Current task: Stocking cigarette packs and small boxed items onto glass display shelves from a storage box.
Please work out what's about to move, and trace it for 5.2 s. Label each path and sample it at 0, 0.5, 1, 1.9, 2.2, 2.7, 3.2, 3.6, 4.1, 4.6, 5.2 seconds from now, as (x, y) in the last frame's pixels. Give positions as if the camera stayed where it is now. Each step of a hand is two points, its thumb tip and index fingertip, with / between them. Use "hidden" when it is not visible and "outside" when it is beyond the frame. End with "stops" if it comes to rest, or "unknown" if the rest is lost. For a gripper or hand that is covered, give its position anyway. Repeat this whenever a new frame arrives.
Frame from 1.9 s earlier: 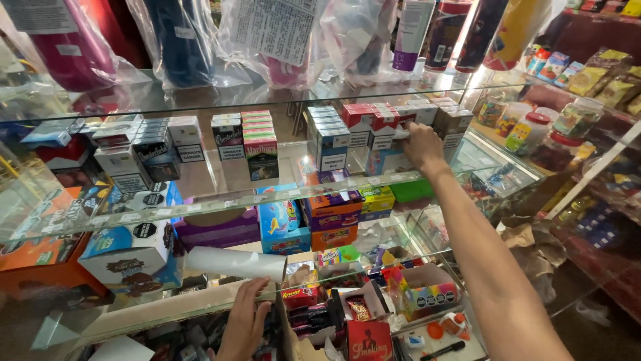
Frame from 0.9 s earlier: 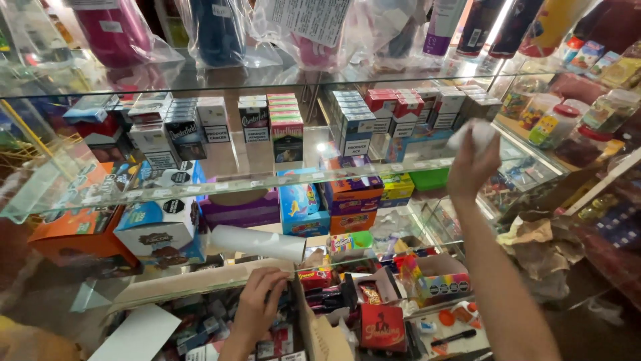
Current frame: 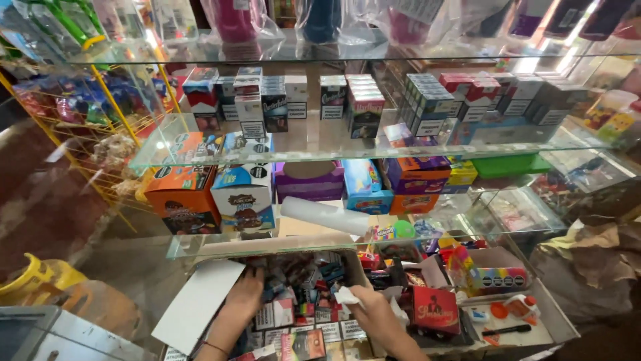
white cleaning wipe: (346, 296) (358, 291) (377, 237) (321, 244) (347, 241) (351, 219) (371, 215) (361, 211) (376, 227) (333, 246) (355, 214)
green and white cigarette pack: hidden (299, 277) (330, 238) (334, 224) (335, 228) (345, 223) (352, 228) (345, 228) (360, 225) (359, 219) (345, 222)
left hand: (261, 306)/(260, 274) (308, 288)/(303, 285) (320, 217)/(334, 217) (306, 221)/(337, 213) (319, 218)/(338, 209) (355, 228)/(355, 229) (356, 231)/(355, 225) (350, 230)/(347, 227) (357, 233)/(352, 225) (338, 228)/(351, 214) (348, 235)/(355, 226)
right hand: (345, 298)/(340, 298) (352, 292)/(345, 294) (373, 239)/(376, 231) (309, 281)/(316, 235) (338, 256)/(344, 225) (357, 230)/(351, 212) (376, 226)/(367, 212) (360, 223)/(359, 199) (381, 239)/(373, 220) (344, 252)/(334, 235) (362, 226)/(357, 205)

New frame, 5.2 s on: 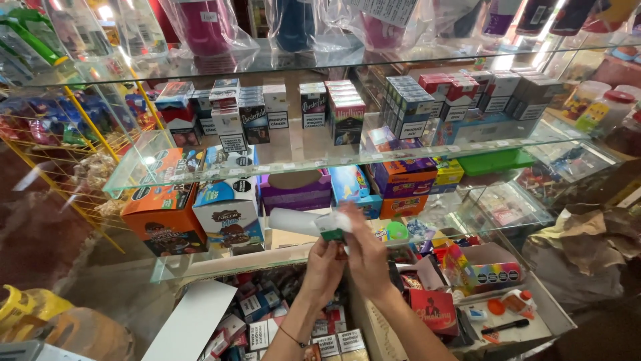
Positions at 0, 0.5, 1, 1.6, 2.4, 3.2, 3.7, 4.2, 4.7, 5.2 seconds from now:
white cleaning wipe: (339, 220) (388, 241) (455, 156) (431, 227) (399, 239) (315, 225) (322, 236) (321, 247) (315, 248) (310, 248)
green and white cigarette pack: (330, 229) (361, 232) (461, 136) stops
blue cigarette pack: hidden hidden hidden hidden (333, 246) (325, 242) (320, 220) (319, 224) (317, 220) (312, 220)
left hand: (334, 242)/(342, 231) (360, 248)/(357, 228) (358, 245)/(359, 232) (269, 304)/(261, 279) (325, 231)/(332, 220) (311, 222)/(316, 208) (302, 229)/(311, 209) (302, 226)/(312, 208) (313, 229)/(318, 209) (314, 232)/(313, 216)
right hand: (347, 232)/(340, 211) (372, 250)/(380, 231) (466, 156)/(461, 145) (437, 229)/(437, 222) (392, 242)/(396, 231) (332, 232)/(317, 217) (318, 267)/(321, 228) (356, 266)/(319, 241) (343, 264)/(323, 237) (339, 267)/(315, 235)

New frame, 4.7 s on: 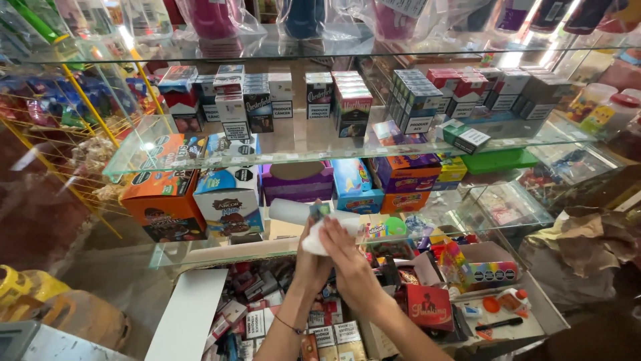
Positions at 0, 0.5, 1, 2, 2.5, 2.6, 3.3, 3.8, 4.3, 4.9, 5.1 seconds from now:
white cleaning wipe: (316, 241) (311, 241) (330, 240) (309, 229) (339, 211) (347, 208) (356, 231) (369, 243) (379, 249) (388, 263) (399, 263)
blue cigarette pack: (319, 213) (313, 212) (320, 219) (336, 233) (344, 241) (349, 240) (331, 233) (343, 237) (349, 233) (360, 252) (364, 244)
left hand: (315, 221)/(320, 202) (315, 225)/(314, 208) (322, 224)/(345, 229) (338, 236)/(337, 212) (338, 230)/(360, 239) (336, 231)/(358, 228) (331, 232)/(326, 216) (349, 241)/(342, 231) (345, 237)/(340, 223) (369, 256)/(341, 223) (362, 253)/(339, 223)
right hand: (343, 257)/(325, 229) (339, 261)/(316, 228) (337, 257)/(336, 228) (319, 250)/(321, 220) (350, 209)/(343, 220) (362, 207)/(355, 220) (351, 243)/(348, 230) (370, 238)/(363, 236) (380, 251)/(373, 244) (384, 238)/(368, 249) (390, 248)/(374, 234)

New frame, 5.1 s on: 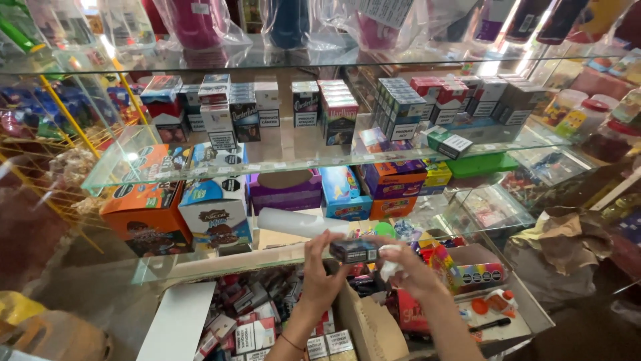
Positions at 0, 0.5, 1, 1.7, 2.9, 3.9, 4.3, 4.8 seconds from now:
white cleaning wipe: (390, 269) (440, 93) (412, 80) (427, 196) (394, 266) (324, 257) (335, 239) (370, 248)
blue cigarette pack: (355, 251) (420, 77) (398, 76) (403, 83) stops
blue cigarette pack: hidden hidden hidden hidden (343, 253) (331, 235) (330, 243) (336, 237)
left hand: (352, 260)/(328, 231) (362, 261)/(338, 230) (359, 259)/(337, 228) (351, 264)/(350, 269) (329, 238)/(347, 228) (314, 229)/(337, 214) (318, 233)/(333, 215) (324, 231)/(325, 215)
right hand: (380, 254)/(364, 241) (418, 89)/(449, 80) (388, 83)/(424, 88) (417, 200)/(421, 185) (394, 266)/(392, 256) (312, 289)/(333, 237) (317, 267)/(341, 222) (363, 253)/(360, 252)

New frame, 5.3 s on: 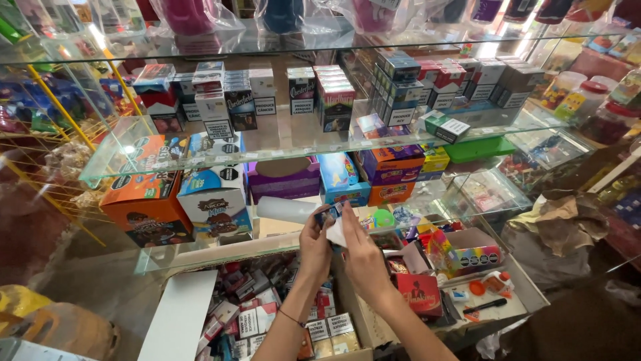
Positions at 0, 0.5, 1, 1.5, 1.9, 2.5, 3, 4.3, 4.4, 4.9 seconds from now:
white cleaning wipe: (337, 233) (370, 238) (312, 231) (335, 268) (343, 272) (377, 253) (365, 251) (411, 68) (409, 68) (417, 94)
blue cigarette pack: (330, 217) (322, 229) (329, 226) (337, 223) (336, 225) (334, 221) (342, 225) (403, 55) stops
left hand: (332, 218)/(330, 207) (318, 216)/(329, 210) (315, 220)/(335, 208) (320, 216)/(345, 206) (312, 215)/(339, 210) (309, 215)/(331, 201) (357, 236)/(338, 208) (339, 226)/(338, 204) (339, 227)/(338, 205) (342, 224)/(343, 208)
right hand: (356, 249)/(345, 209) (376, 242)/(370, 221) (311, 241)/(310, 213) (341, 257)/(328, 249) (359, 252)/(338, 253) (392, 248)/(374, 242) (346, 252)/(354, 221) (435, 67)/(417, 51) (436, 68)/(416, 50) (419, 87)/(414, 78)

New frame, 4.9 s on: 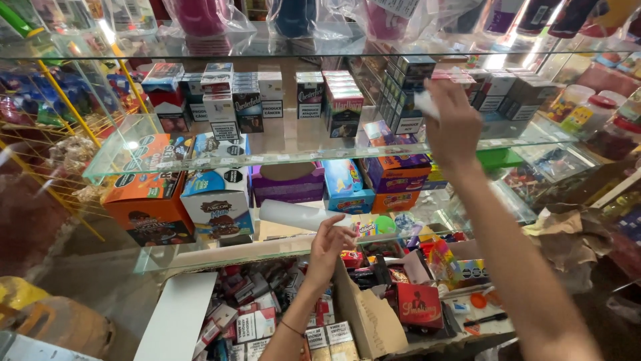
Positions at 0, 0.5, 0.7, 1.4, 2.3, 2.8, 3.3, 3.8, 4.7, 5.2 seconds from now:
white cleaning wipe: (427, 103) (344, 279) (333, 287) (346, 287) (346, 250) (304, 237) (313, 231) (332, 257) (309, 248) (333, 271)
red and white cigarette pack: hidden hidden hidden (302, 281) (324, 242) (319, 226) (317, 231) (316, 236) (317, 230) (315, 245)
left hand: (345, 231)/(346, 215) (303, 325)/(300, 300) (297, 336)/(276, 306) (313, 280)/(312, 271) (304, 227)/(333, 219) (304, 227)/(330, 224) (312, 234)/(335, 224) (297, 224)/(323, 213) (318, 231)/(319, 213) (303, 226)/(315, 220)
right hand: (428, 96)/(424, 87) (332, 278)/(325, 277) (322, 285)/(323, 295) (335, 285)/(332, 274) (356, 255)/(353, 241) (298, 261)/(302, 230) (310, 252)/(317, 221) (361, 283)/(334, 251) (336, 276)/(316, 245) (356, 300)/(339, 269)

